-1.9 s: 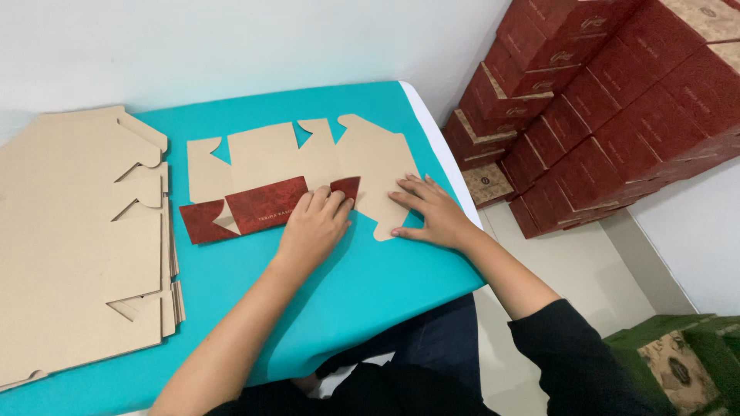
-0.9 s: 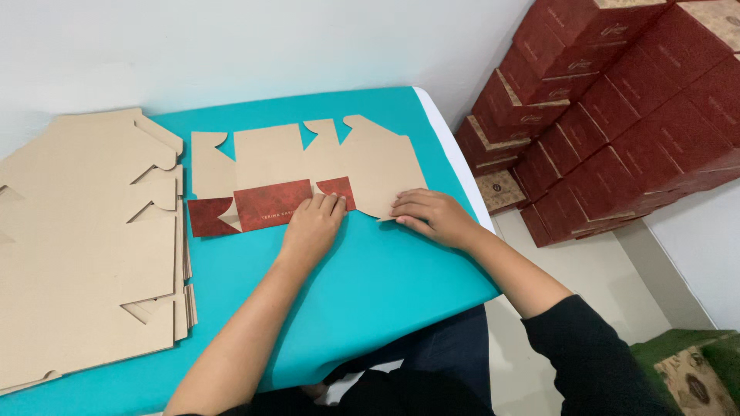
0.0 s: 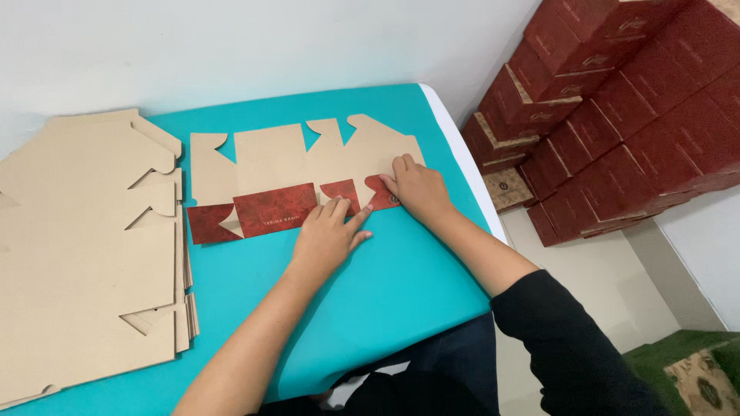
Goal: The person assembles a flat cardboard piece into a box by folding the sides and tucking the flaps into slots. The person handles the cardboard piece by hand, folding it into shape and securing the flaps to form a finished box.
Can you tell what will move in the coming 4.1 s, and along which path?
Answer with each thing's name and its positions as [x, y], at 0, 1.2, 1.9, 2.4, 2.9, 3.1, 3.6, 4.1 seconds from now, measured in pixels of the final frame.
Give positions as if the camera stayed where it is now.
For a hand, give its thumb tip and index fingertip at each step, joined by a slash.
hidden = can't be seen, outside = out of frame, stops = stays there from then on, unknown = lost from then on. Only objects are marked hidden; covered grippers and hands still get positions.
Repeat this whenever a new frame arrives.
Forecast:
red and tan cardboard box blank: [309, 173] [310, 173] [312, 172] [320, 186] [322, 200] [334, 195] [327, 191] [327, 191]
left hand: [370, 233]/[367, 210] [373, 237]/[368, 210] [372, 238]/[368, 210] [364, 251]/[337, 238] [312, 278]/[296, 240] [295, 265]/[284, 226] [311, 312]/[296, 262] [307, 303]/[301, 287]
right hand: [382, 176]/[400, 175] [421, 206]/[417, 203] [430, 197]/[418, 190] [413, 264]/[401, 262] [374, 306]/[358, 273] [365, 303]/[352, 281] [369, 286]/[364, 276] [377, 297]/[369, 276]

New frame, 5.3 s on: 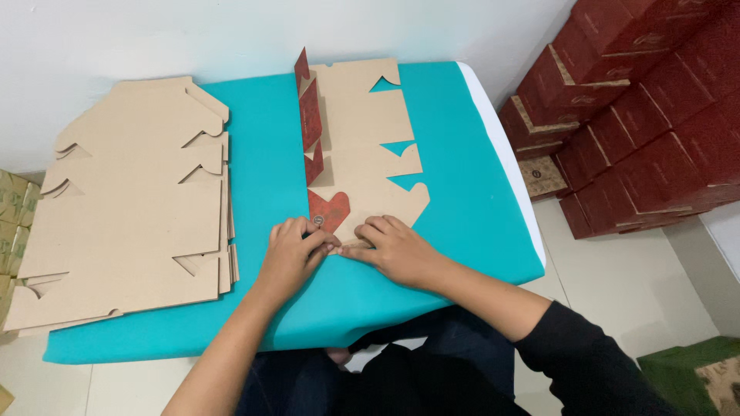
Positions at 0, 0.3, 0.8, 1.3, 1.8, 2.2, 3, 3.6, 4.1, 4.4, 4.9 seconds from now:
red and tan cardboard box blank: [361, 156] [358, 155] [358, 154] [360, 152] [384, 171] [397, 172] [402, 170] stops
left hand: [331, 248]/[332, 243] [331, 251]/[330, 249] [327, 250]/[332, 248] [319, 259]/[335, 245] [327, 258]/[294, 223] [307, 194]/[291, 171] [299, 194]/[297, 190] stops
right hand: [358, 255]/[350, 251] [369, 258]/[353, 250] [411, 250]/[395, 245] [406, 185]/[384, 174] [402, 231]/[386, 218] [367, 240]/[364, 213] [344, 166]/[347, 173] [343, 191]/[332, 186] [334, 201]/[321, 201] [354, 198]/[342, 199] [372, 200]/[358, 198]

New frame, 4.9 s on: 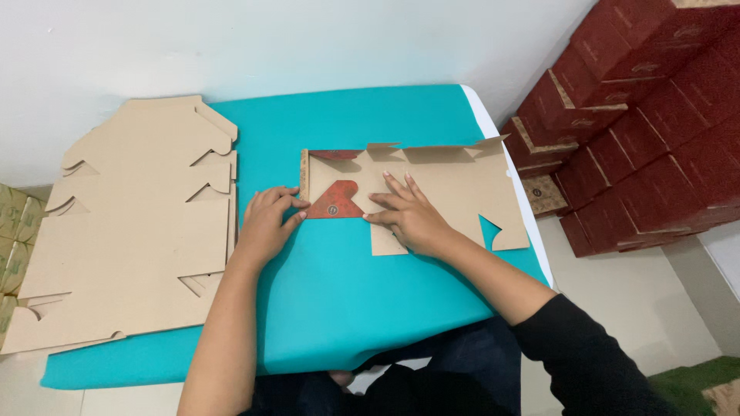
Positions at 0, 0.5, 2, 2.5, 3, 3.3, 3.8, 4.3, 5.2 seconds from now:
red and tan cardboard box blank: [415, 194] [414, 191] [414, 190] [412, 189] [410, 189] [412, 190] [398, 190] [396, 184] [383, 183]
left hand: [307, 214]/[304, 208] [339, 229]/[352, 219] [360, 237]/[370, 215] [359, 238]/[370, 215] [361, 238]/[370, 215] [388, 244]/[378, 213] [398, 261]/[384, 216] [404, 264]/[385, 217] [416, 249]/[402, 206]
right hand: [381, 222]/[367, 219] [407, 257]/[401, 232] [407, 205]/[400, 182] [403, 224]/[391, 218] [436, 226]/[416, 217] [463, 260]/[458, 218] [470, 255]/[464, 224] [471, 216]/[467, 216] [450, 173]/[448, 172]

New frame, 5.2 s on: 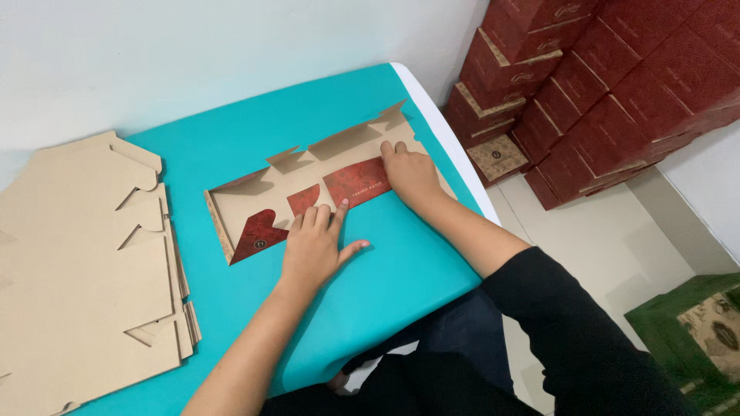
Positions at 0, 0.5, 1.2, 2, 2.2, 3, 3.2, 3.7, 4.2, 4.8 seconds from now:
red and tan cardboard box blank: [323, 183] [324, 180] [325, 180] [323, 181] [318, 181] [311, 180] [311, 179] [310, 180] [301, 183] [299, 183]
left hand: [367, 245]/[345, 203] [368, 242]/[345, 205] [363, 238]/[342, 206] [399, 228]/[386, 193] [397, 229]/[382, 197] [410, 223]/[399, 191] [411, 222]/[399, 190] [406, 222]/[396, 191] [347, 186]/[341, 172] [349, 190]/[344, 179]
right hand: [392, 157]/[391, 157] [368, 207]/[359, 203] [422, 194]/[405, 186] [449, 187]/[440, 174] [442, 194]/[435, 171] [414, 178]/[426, 152] [400, 181]/[424, 124] [420, 176]/[438, 136] [392, 177]/[393, 161] [383, 177]/[373, 162]

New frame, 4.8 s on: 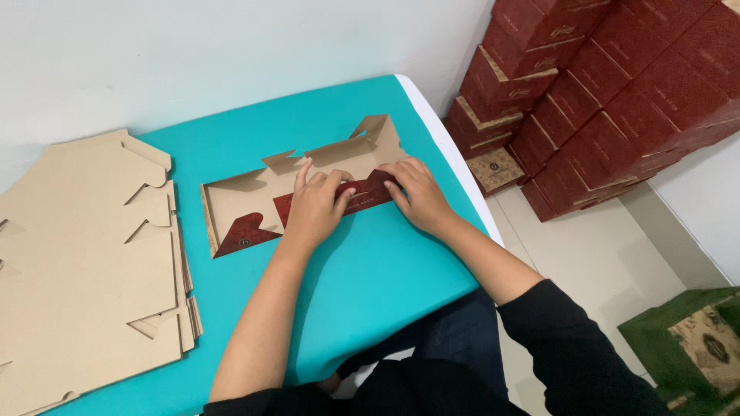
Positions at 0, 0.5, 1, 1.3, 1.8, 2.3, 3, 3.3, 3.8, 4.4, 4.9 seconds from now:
red and tan cardboard box blank: [305, 185] [304, 185] [304, 184] [305, 182] [302, 171] [303, 170] [304, 167] [303, 164] [308, 158] [320, 148] [307, 154]
left hand: [353, 193]/[348, 183] [358, 197]/[354, 181] [348, 199]/[343, 174] [290, 219]/[284, 206] [338, 200]/[328, 191] [340, 193]/[331, 188] [344, 188]/[341, 173] [330, 196]/[348, 175] [339, 198]/[336, 185] [327, 184]/[329, 183] [321, 195]/[318, 187]
right hand: [386, 182]/[377, 167] [379, 188]/[367, 174] [373, 188]/[360, 174] [380, 187]/[365, 177] [379, 188]/[367, 181] [382, 187]/[368, 182] [378, 185]/[372, 182] [378, 185]/[370, 182] [376, 185]/[368, 175] [374, 184]/[362, 178] [370, 184]/[359, 177]

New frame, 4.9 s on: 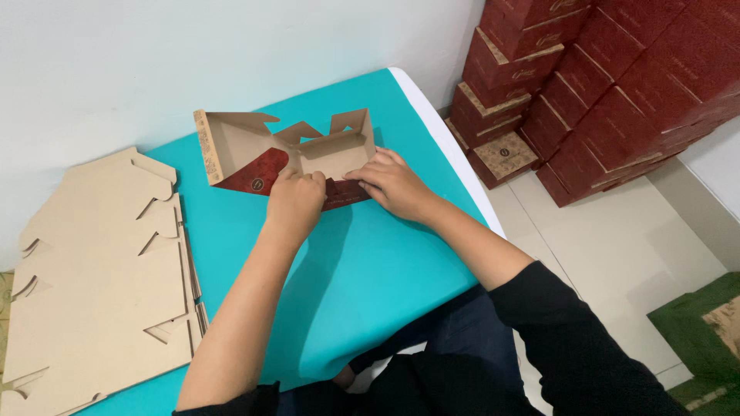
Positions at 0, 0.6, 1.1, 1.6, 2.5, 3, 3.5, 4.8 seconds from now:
red and tan cardboard box blank: [298, 158] [293, 157] [289, 158] [297, 150] [321, 156] [322, 154] [319, 149] [304, 154]
left hand: [318, 197]/[313, 189] [314, 190]/[317, 189] [325, 198]/[320, 188] [341, 189]/[333, 169] [343, 237]/[306, 195] [318, 219]/[311, 190] [298, 197]/[302, 191] [273, 194]/[269, 180]
right hand: [361, 183]/[349, 178] [360, 181]/[349, 175] [357, 180]/[347, 175] [354, 182]/[349, 178] [353, 184]/[349, 177] [351, 185]/[347, 179] [350, 184]/[345, 181] [371, 150]/[356, 117]

